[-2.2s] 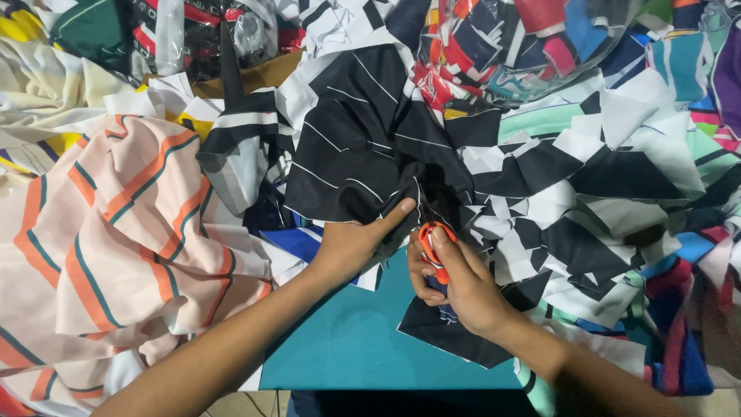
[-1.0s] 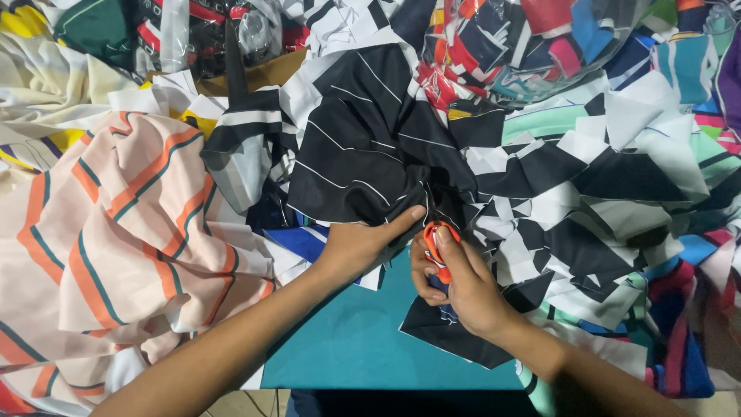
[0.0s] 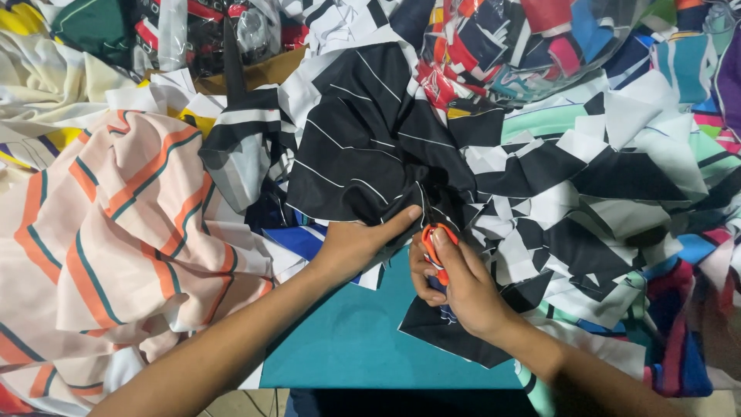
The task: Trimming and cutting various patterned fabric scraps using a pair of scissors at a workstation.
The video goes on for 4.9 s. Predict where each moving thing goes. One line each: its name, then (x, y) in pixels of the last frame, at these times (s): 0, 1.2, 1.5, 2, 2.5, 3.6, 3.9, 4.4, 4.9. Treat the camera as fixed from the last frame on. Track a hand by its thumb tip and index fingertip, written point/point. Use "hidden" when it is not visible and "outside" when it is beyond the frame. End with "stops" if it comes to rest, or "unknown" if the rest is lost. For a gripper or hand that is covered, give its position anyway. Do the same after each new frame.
left hand: (419, 210)/(402, 209) (409, 221)/(402, 215) (411, 219)/(400, 217) (405, 214)/(393, 216) (406, 216)/(395, 220) (420, 198)/(407, 200) stops

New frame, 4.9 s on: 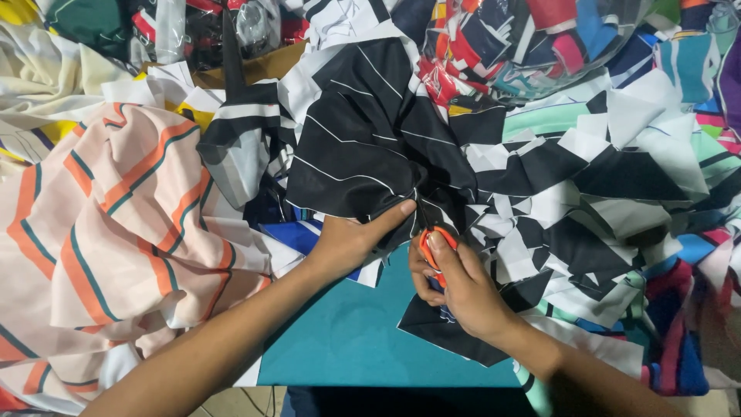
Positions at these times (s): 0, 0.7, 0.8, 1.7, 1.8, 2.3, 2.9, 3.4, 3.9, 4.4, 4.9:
orange-handled scissors: (430, 237) (429, 237) (428, 237) (427, 237) (428, 237) (429, 236) (449, 227) (432, 231) (422, 233) stops
left hand: (421, 196)/(406, 195) (411, 198)/(403, 195) (409, 197)/(401, 193) (411, 200)/(399, 192) (412, 201)/(401, 195) (410, 201)/(400, 192) (407, 220)/(369, 242) (395, 197)/(386, 205) (393, 184)/(381, 173) (398, 194)/(386, 176) (403, 199)/(386, 180)
right hand: (436, 235)/(424, 263) (433, 234)/(421, 257) (437, 234)/(426, 257) (433, 233)/(420, 256) (433, 234)/(418, 256) (433, 235)/(421, 259) (457, 223)/(438, 247) (437, 227)/(425, 269) (428, 228)/(421, 270) stops

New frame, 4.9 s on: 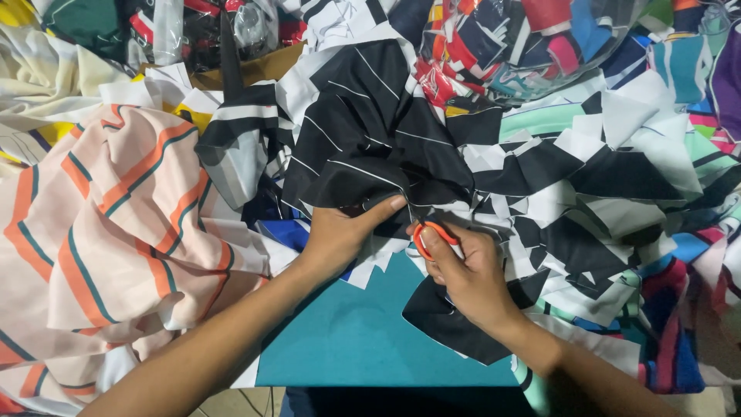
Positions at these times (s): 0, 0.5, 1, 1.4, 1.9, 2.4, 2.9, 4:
left hand: (402, 198)/(385, 180) (413, 205)/(398, 195) (389, 219)/(379, 202) (391, 216)/(381, 198) (391, 217)/(379, 201) (395, 214)/(381, 193) (397, 215)/(384, 199) (389, 210)/(377, 193)
right hand: (424, 226)/(423, 265) (419, 228)/(422, 265) (408, 230)/(417, 266) (411, 231)/(427, 274) (410, 232)/(425, 272) (407, 231)/(418, 266) stops

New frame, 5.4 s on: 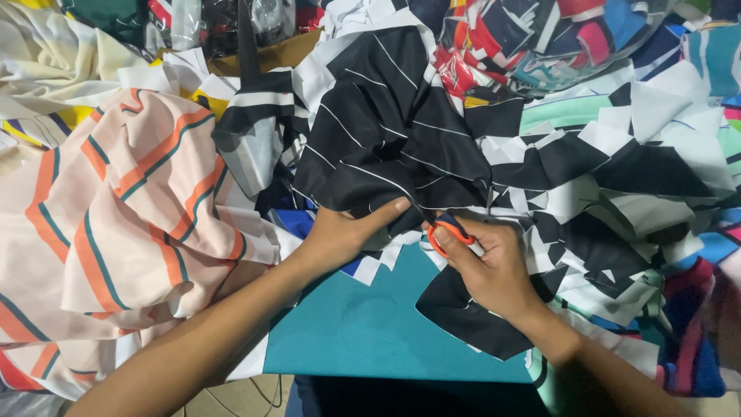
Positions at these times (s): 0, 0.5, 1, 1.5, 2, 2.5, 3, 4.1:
right hand: (424, 219)/(435, 254) (430, 224)/(430, 249) (435, 229)/(428, 247) (434, 227)/(440, 259) (432, 221)/(445, 262) (432, 227)/(435, 255) stops

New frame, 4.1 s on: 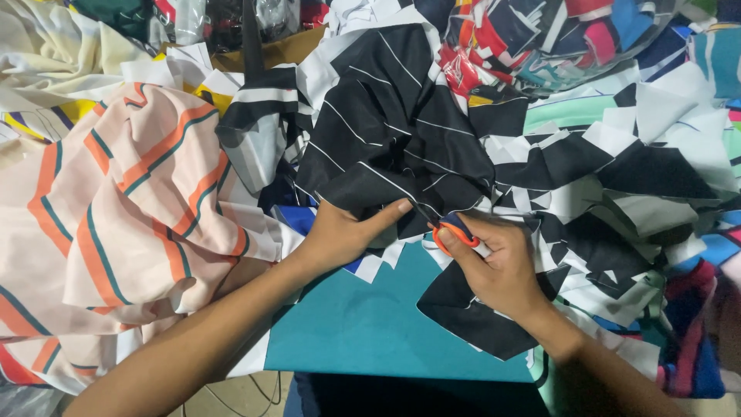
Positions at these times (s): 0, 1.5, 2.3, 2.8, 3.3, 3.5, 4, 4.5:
left hand: (407, 205)/(403, 192) (406, 202)/(402, 187) (413, 216)/(411, 202) (413, 222)/(414, 205) (411, 223)/(409, 203) (411, 222)/(408, 204) (406, 212)/(402, 198) (416, 216)/(406, 195)
right hand: (438, 225)/(439, 254) (452, 216)/(440, 256) (452, 226)/(436, 267) (448, 225)/(453, 280) (444, 229)/(457, 282) stops

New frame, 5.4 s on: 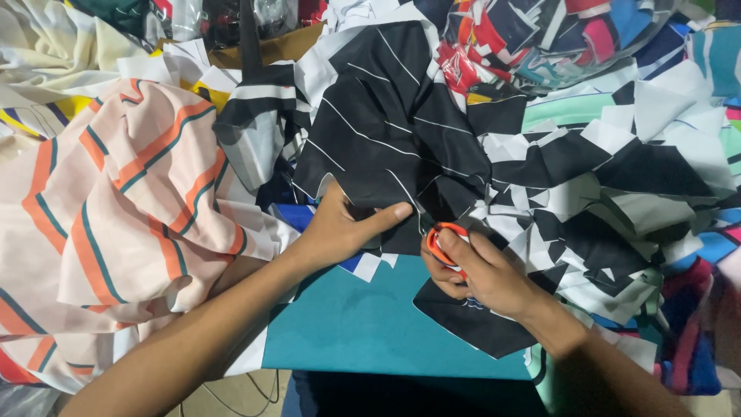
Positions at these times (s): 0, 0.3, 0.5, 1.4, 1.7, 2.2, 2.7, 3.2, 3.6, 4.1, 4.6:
orange-handled scissors: (438, 232) (438, 232) (440, 233) (435, 230) (435, 231) (434, 232) (433, 233) (426, 247) (471, 201) (491, 187) (488, 199)
left hand: (402, 211)/(400, 193) (401, 210)/(399, 205) (407, 207)/(406, 197) (405, 211)/(403, 200) (408, 213)/(407, 200) (405, 210)/(402, 198) (407, 210)/(406, 194) (364, 150)/(375, 153) (394, 206)/(387, 221) (406, 222)/(409, 218) (427, 253)/(421, 204)
right hand: (442, 227)/(447, 282) (444, 227)/(446, 282) (447, 224)/(451, 282) (444, 226)/(432, 275) (443, 229)/(431, 278) (442, 231)/(431, 279) (440, 230)/(431, 279) (429, 252)/(426, 283) (427, 239)/(445, 220) (451, 205)/(470, 220) (447, 206)/(469, 219)

